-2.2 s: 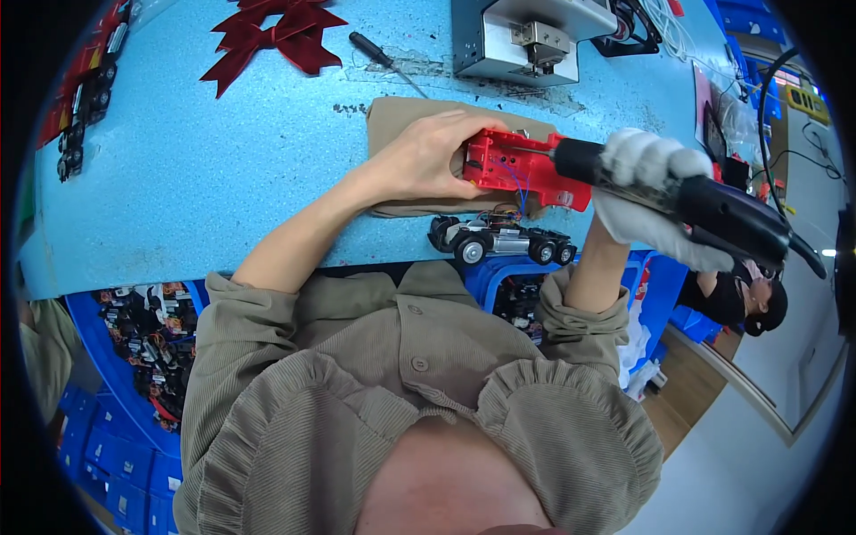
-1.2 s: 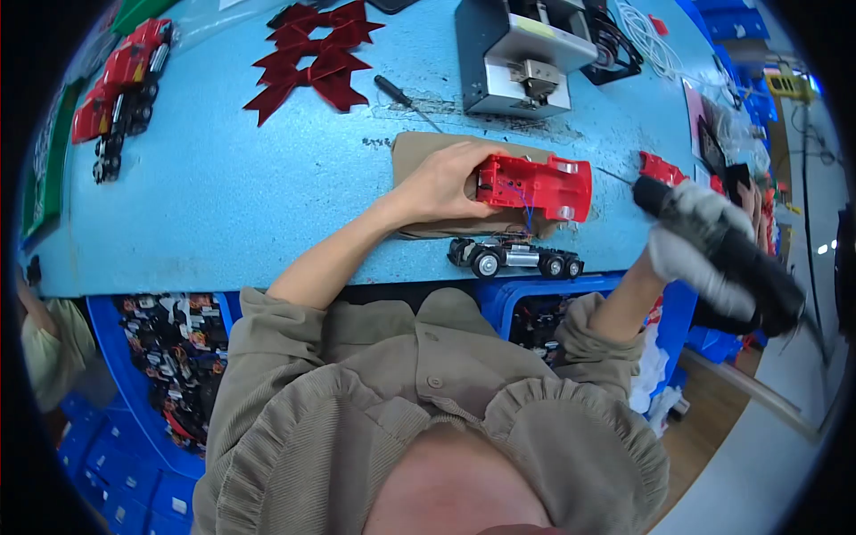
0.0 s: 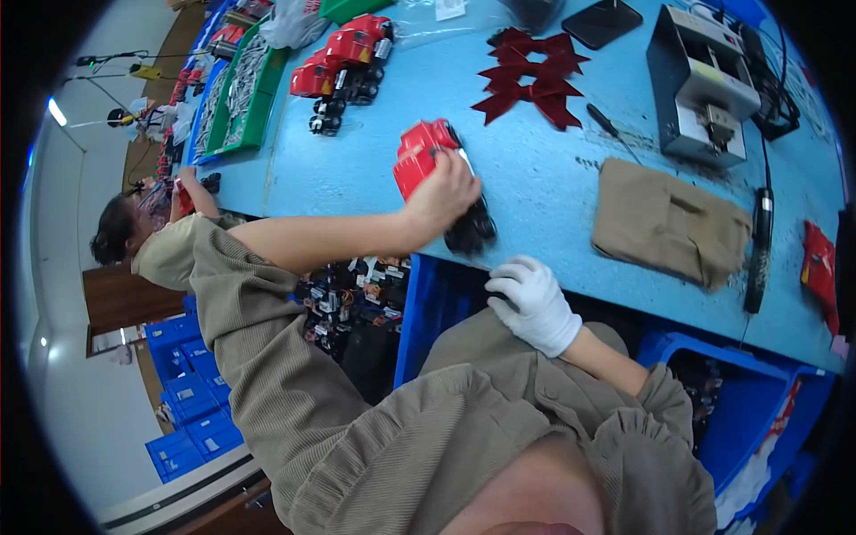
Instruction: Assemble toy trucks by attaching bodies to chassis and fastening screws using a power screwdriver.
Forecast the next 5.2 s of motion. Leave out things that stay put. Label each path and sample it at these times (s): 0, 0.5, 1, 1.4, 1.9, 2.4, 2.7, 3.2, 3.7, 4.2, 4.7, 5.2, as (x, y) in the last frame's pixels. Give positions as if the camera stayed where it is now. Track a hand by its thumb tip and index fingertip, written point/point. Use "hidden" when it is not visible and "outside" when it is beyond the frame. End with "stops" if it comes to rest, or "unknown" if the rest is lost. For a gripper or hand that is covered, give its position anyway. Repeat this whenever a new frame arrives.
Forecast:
red toy truck body: (425, 158) (370, 49) (327, 64) stops
black wheeled truck chassis: (465, 214) (393, 84) (349, 92) stops
red toy truck body: hidden hidden hidden hidden (837, 288) (836, 300) (825, 282) (753, 295) (714, 213) (718, 230) stops
black wheeled truck chassis: hidden hidden hidden hidden hidden hidden hidden hidden (636, 487) (658, 498) (674, 462) (686, 501)
red toy truck body: (824, 268) (824, 268) (824, 268) (824, 268) (824, 268) (824, 268) (798, 247) stops
red toy truck body: (819, 267) (819, 267) (819, 267) (819, 267) (819, 267) (819, 267) (784, 247) (779, 240) stops
left hand: (452, 193)/(475, 169) (387, 72)/(412, 60) (516, 110)/(539, 81) (710, 501)/outside (541, 195)/(572, 192) (507, 168)/(526, 157) (609, 177)/(630, 178) (716, 302)/(752, 218) (678, 220)/(723, 172) (666, 220)/(696, 173) (650, 259)/(676, 249) (657, 294)/(678, 289)
right hand: (497, 300)/(494, 290) (545, 279)/(542, 272) (564, 285)/(564, 279) (641, 281)/(646, 279) unknown

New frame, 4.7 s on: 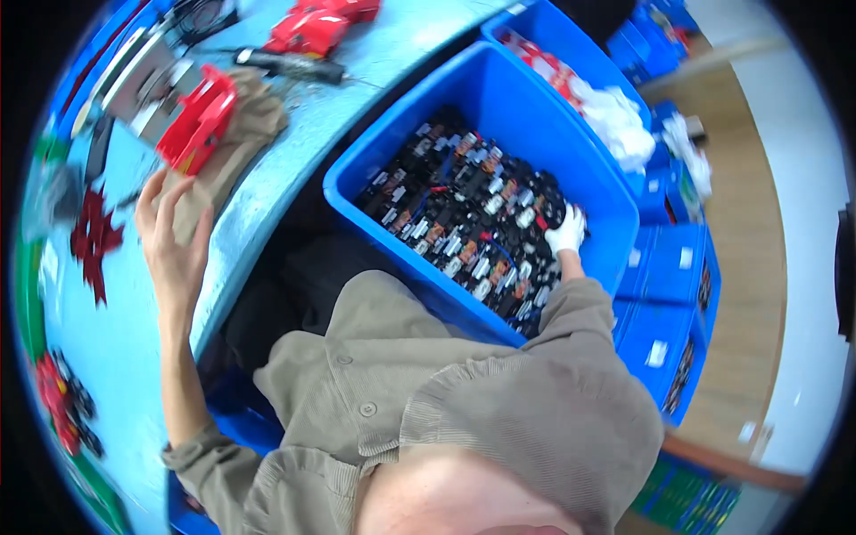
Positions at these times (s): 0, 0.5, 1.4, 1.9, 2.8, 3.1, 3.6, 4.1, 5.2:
black power screwdriver: (290, 66) (290, 66) (290, 66) (283, 58) (155, 12) (100, 69) outside (179, 58) (112, 40)
red toy truck body: (198, 120) (198, 120) (198, 120) (198, 120) (229, 107) (227, 104) (225, 102) (230, 104) (229, 108)
black wheeled truck chassis: (552, 207) (602, 192) (277, 179) (252, 181) stops
left hand: (197, 209)/(184, 179) (234, 209)/(224, 183) (134, 211)/(133, 199) (166, 143)/(172, 122) (206, 164)/(205, 149) (203, 161)/(208, 146) (203, 153)/(203, 142) (207, 148)/(216, 129) (208, 153)/(206, 149)
right hand: (549, 229)/(570, 204) (615, 184)/(625, 178) (321, 107)/(307, 105) (295, 72)/(301, 55) unknown

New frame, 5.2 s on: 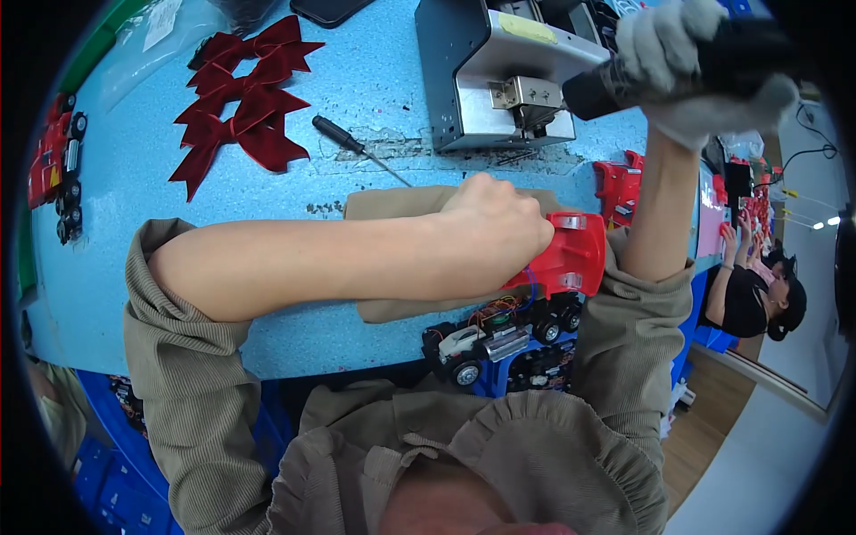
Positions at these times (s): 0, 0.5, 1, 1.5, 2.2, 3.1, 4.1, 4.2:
black power screwdriver: (682, 64) (725, 277) (654, 334) (639, 343) (727, 164) (654, 267) (724, 334) (690, 306)
red toy truck body: (555, 251) (553, 257) (551, 251) (553, 256) (524, 265) (503, 270) (506, 300) (506, 299)
left hand: (496, 257)/(496, 243) (504, 248)/(506, 234) (505, 250)/(510, 233) (503, 254)/(519, 234) (488, 292)/(508, 218) (486, 282)/(497, 214) (502, 275)/(508, 208) (497, 275)/(503, 207)
right hand: (808, 141)/(729, 52) (785, 369)/(773, 268) (714, 429)/(710, 331) (690, 444)/(691, 331) (804, 278)/(767, 159) (748, 351)/(698, 250) (739, 368)/(732, 325) (707, 300)/(698, 274)

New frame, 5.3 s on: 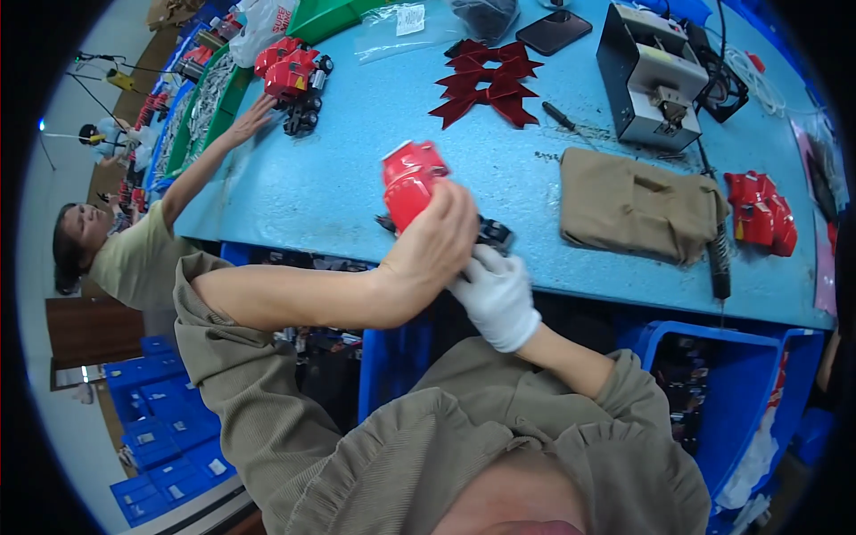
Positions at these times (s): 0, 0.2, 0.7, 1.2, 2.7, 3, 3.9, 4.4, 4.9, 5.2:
black power screwdriver: (718, 247) (718, 247) (718, 247) (718, 247) (718, 247) (718, 247) (718, 247) (720, 253) (834, 234) (819, 165)
red toy truck body: (413, 183) (334, 191) (303, 147) (274, 123) (282, 120) stops
black wheeled truck chassis: (461, 230) (399, 205) (341, 185) (291, 161) (300, 149) stops
red toy truck body: (777, 217) (777, 217) (777, 217) (777, 217) (695, 206) (681, 192) (687, 201) (687, 201) (687, 201) (694, 210)
black wheeled truck chassis: hidden hidden hidden hidden hidden (738, 398) (663, 290) (654, 279) stops
left hand: (445, 232)/(459, 206) (365, 216)/(373, 183) (327, 170)/(343, 144) (279, 159)/(298, 133) (660, 254)/(706, 217) (632, 259)/(667, 224) (585, 206)/(585, 198) (648, 236)/(642, 226) (675, 187)/(675, 175) (661, 205)/(662, 195)
right hand: (464, 286)/(451, 273) (405, 269)/(397, 249) (397, 282)/(385, 270) (696, 230)/(701, 219) (689, 400)/(700, 398) (748, 409)/(753, 408) (700, 309)/(716, 287) (710, 230)/(725, 212) unknown

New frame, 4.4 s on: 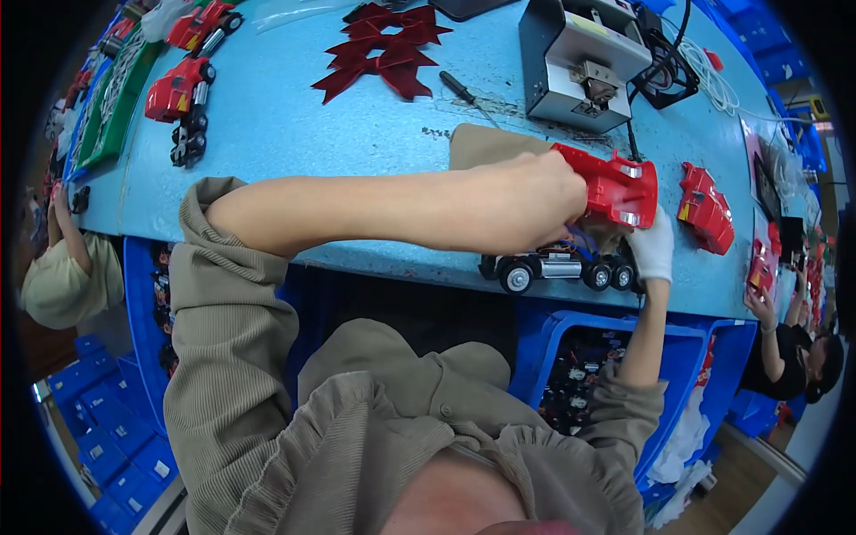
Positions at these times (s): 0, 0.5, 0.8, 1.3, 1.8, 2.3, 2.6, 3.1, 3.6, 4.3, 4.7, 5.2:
black power screwdriver: (639, 241) (782, 250) (780, 180) (684, 48) (764, 237) (677, 191) (663, 185) (657, 177) (654, 175) (647, 27) (738, 201) (701, 205)
red toy truck body: (605, 186) (605, 186) (610, 198) (617, 201) (614, 200) (616, 195) (615, 194) (593, 192) stops
left hand: (545, 227)/(539, 216) (587, 173)/(589, 160) (570, 189)/(573, 178) (566, 189)/(569, 180) (571, 192)/(576, 178) (569, 207)/(579, 187) (566, 207)/(573, 182) (558, 218)/(575, 161) (558, 211)/(571, 160) (551, 223)/(570, 166) (552, 215)/(570, 164) (553, 212)/(570, 163)
right hand: (629, 217)/(649, 200) (814, 246)/(813, 220) unknown

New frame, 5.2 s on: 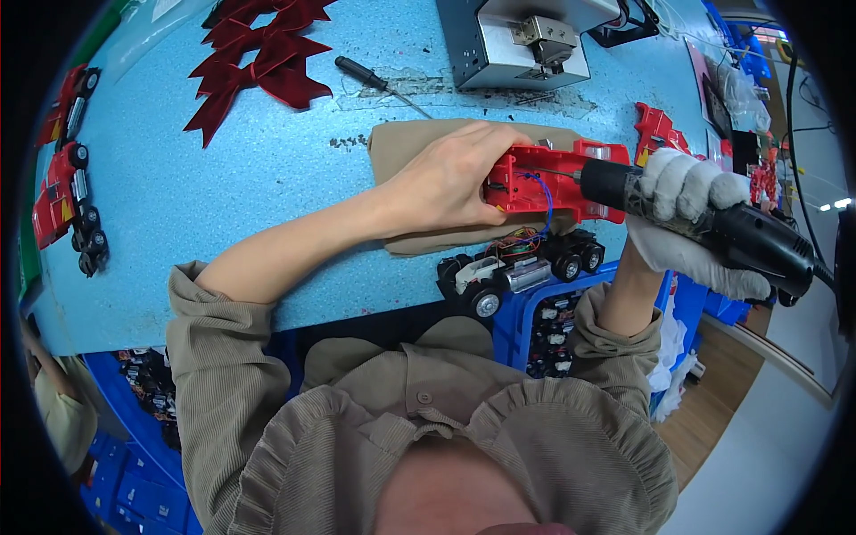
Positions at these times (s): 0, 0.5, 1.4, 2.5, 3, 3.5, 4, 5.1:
black power screwdriver: (695, 223) (697, 203) (632, 158) (605, 161) stops
red toy truck body: (555, 182) (532, 182) (551, 271) (137, 317) (65, 213) (82, 154) hidden (360, 522)
black wheeled truck chassis: (520, 270) (520, 270) (520, 270) (215, 251) (110, 217) (112, 161) (54, 263) (367, 494)
red toy truck body: (658, 132) (658, 132) (658, 132) (658, 132) (658, 132) (658, 132) (658, 132) (606, 138)
left hand: (511, 206)/(526, 148) (513, 206)/(526, 147) (517, 196)/(528, 126) (211, 250)/(222, 204) (117, 181)/(119, 157) (108, 154)/(109, 130) (72, 255)/(73, 230) (608, 246)/(644, 162)
right hand: (755, 314)/(722, 193) (748, 315)/(691, 157) (623, 154)/(636, 149) (267, 350)/(246, 350) (296, 321)/(280, 317) (309, 307)/(293, 313) (507, 256)/(509, 255) (659, 325)/(675, 315)

